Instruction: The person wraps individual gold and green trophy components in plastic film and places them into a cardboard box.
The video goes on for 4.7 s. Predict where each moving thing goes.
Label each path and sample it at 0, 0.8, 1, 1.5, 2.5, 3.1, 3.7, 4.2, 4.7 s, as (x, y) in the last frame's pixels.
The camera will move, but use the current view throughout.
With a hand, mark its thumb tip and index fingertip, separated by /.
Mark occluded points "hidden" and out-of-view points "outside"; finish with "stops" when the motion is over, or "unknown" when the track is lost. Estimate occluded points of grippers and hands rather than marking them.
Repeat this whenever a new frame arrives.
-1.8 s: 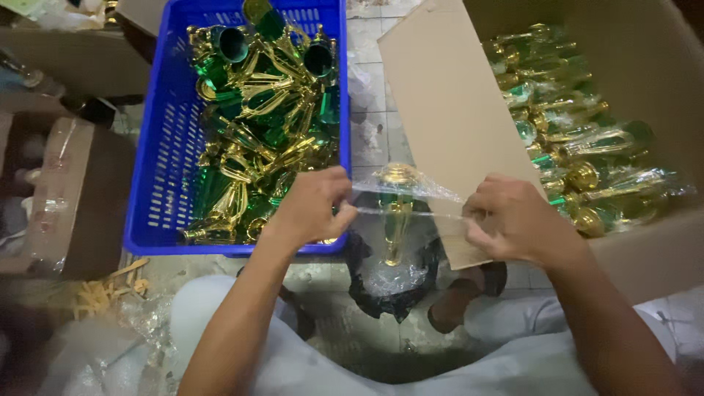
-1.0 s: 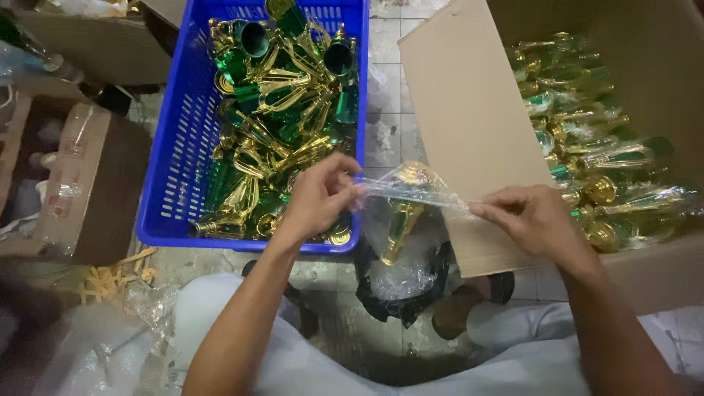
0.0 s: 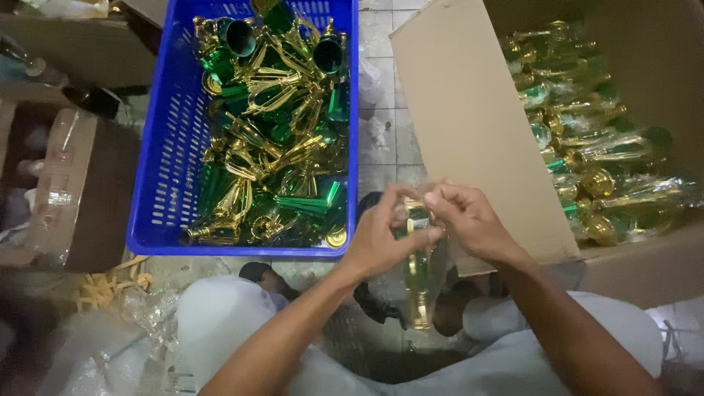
gold and green trophy component in clear plastic: (418, 259) (407, 262) (407, 267) (419, 248) (397, 268) (403, 234) (399, 248) (395, 243) (404, 221)
left hand: (434, 236)/(416, 204) (415, 204)/(416, 207) (413, 206)/(417, 206) (393, 220)/(385, 219) (390, 205)/(392, 228) (410, 222)/(425, 199) (409, 227)/(419, 204) (386, 214)/(396, 210) (400, 221)/(396, 211)
right hand: (423, 196)/(433, 224) (396, 226)/(392, 208) (400, 222)/(392, 210) (439, 192)/(423, 194) (402, 203)/(392, 194) (396, 217)/(395, 230) (394, 239)/(418, 254) (396, 220)/(408, 241) (401, 201)/(392, 195)

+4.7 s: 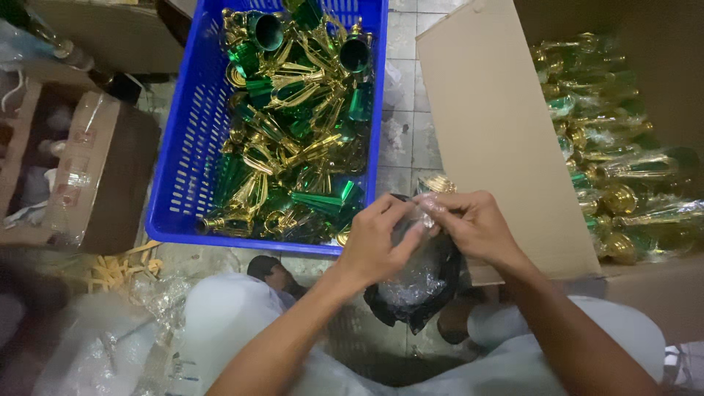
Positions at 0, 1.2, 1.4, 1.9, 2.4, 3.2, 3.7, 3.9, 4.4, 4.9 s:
gold and green trophy component in clear plastic: (425, 225) (428, 232) (424, 246) (426, 230) (428, 237) (420, 234) (420, 246) (432, 249) (422, 252) (418, 238)
left hand: (422, 226)/(417, 214) (419, 218)/(423, 228) (424, 220)/(429, 223) (428, 220)/(432, 220) (419, 213)/(425, 215) (413, 220)/(415, 222) (414, 212)/(417, 216) (416, 209)/(421, 214) (417, 209)/(421, 214) (420, 215)/(426, 216)
right hand: (423, 205)/(414, 198) (422, 209)/(405, 195) (434, 204)/(411, 192) (427, 207)/(403, 189) (428, 230)/(420, 186) (422, 212)/(417, 207) (429, 213)/(418, 199) (432, 212)/(422, 204) (439, 220)/(423, 204) (443, 225)/(427, 200)

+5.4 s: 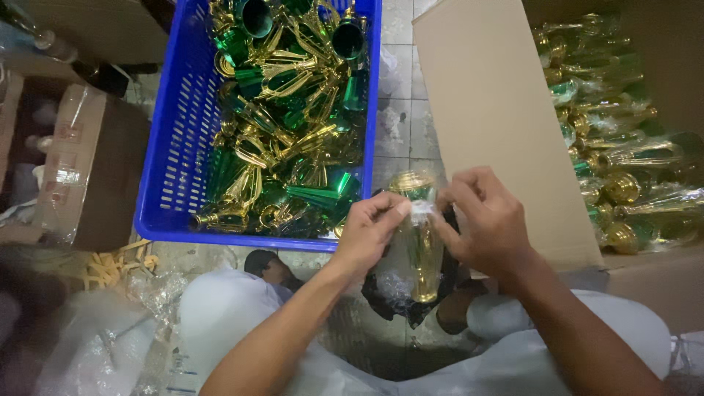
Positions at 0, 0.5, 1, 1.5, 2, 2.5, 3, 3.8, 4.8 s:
gold and green trophy component in clear plastic: (420, 233) (414, 216) (410, 208) (408, 229) (391, 233) (396, 248) (404, 202) (412, 216) (404, 230)
left hand: (407, 206)/(415, 207) (411, 208)/(415, 209) (371, 175)/(372, 177) (391, 193)/(393, 201) (386, 185)/(388, 194) (398, 196)/(402, 209) (388, 189)/(391, 203) (399, 201)/(403, 213) (414, 213)/(420, 208)
right hand: (429, 212)/(441, 206) (415, 216)/(420, 213) (417, 220)/(420, 227) (422, 208)/(413, 196) (413, 218)/(421, 219) (410, 228)/(411, 243) (426, 197)/(424, 195) (421, 220)/(417, 215) (413, 218)/(418, 228)

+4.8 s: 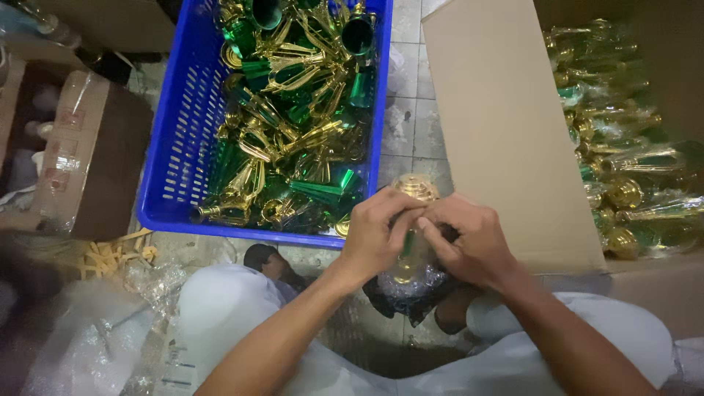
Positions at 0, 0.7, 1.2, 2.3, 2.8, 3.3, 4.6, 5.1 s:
gold and green trophy component in clear plastic: (410, 228) (406, 229) (414, 214) (405, 207) (413, 212) (430, 233) (431, 237) (415, 220)
left hand: (421, 211)/(427, 206) (414, 217)/(418, 217) (420, 208)/(419, 209) (415, 202)/(417, 204) (416, 200)/(416, 202) (425, 202)/(420, 209) (421, 199)/(420, 206) (407, 187)/(402, 192)
right hand: (420, 216)/(424, 227) (423, 212)/(421, 214) (420, 214)/(444, 207) (419, 202)/(415, 197) (419, 198)/(416, 196) (428, 205)/(447, 195) (419, 212)/(424, 199) (419, 202)/(424, 201)

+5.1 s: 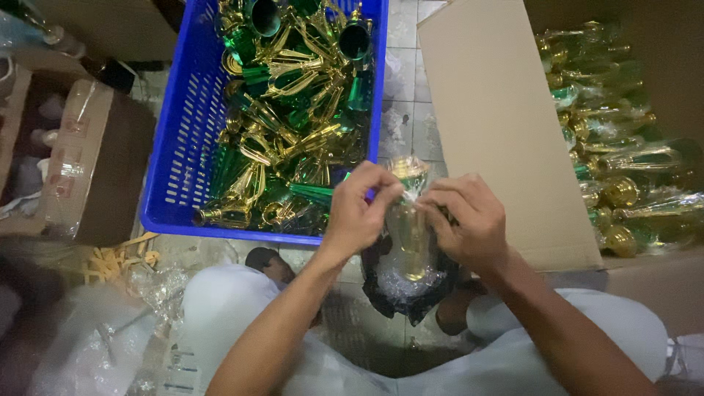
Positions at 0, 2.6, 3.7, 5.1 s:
gold and green trophy component in clear plastic: (411, 218) (658, 144) stops
clear plastic bag: hidden hidden (421, 249) (421, 216)
left hand: (404, 185)/(398, 191) (374, 178)/(355, 137) (320, 224)/(305, 204) (421, 228)/(399, 183)
right hand: (415, 201)/(421, 199) (642, 152)/(632, 123) (410, 277)/(416, 275) (455, 200)/(454, 195)

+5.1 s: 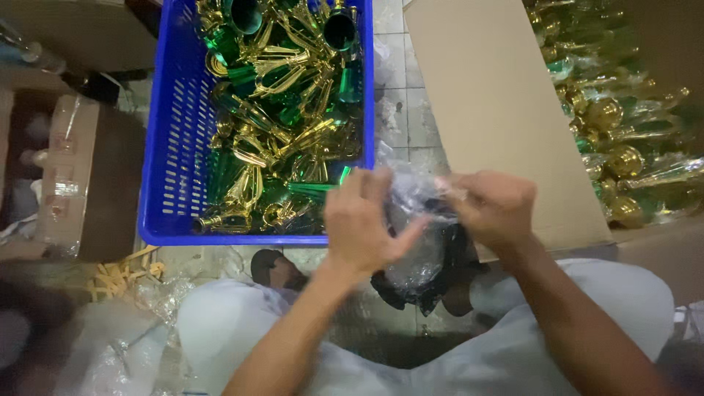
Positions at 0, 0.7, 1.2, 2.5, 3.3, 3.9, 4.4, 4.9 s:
clear plastic bag: (412, 204) (409, 198) (449, 180) outside (42, 150) (128, 124) (111, 116) (100, 141)
gold openwork trophy component: hidden hidden hidden hidden (295, 195) (289, 103) (198, 129) (200, 138)
left hand: (413, 216)/(387, 172) (428, 207)/(430, 204) (452, 243)/(449, 238) (26, 193)/outside (43, 164)/(39, 150) (201, 146)/(150, 117) (182, 155)/(178, 143) (174, 169)/(173, 153)
right hand: (445, 185)/(443, 180) (432, 197)/(431, 206) (436, 169)/(430, 151) (288, 182)/(284, 186) (304, 198)/(289, 185) (260, 72)/(288, 69) (293, 149)/(284, 156) (320, 209)/(333, 191)

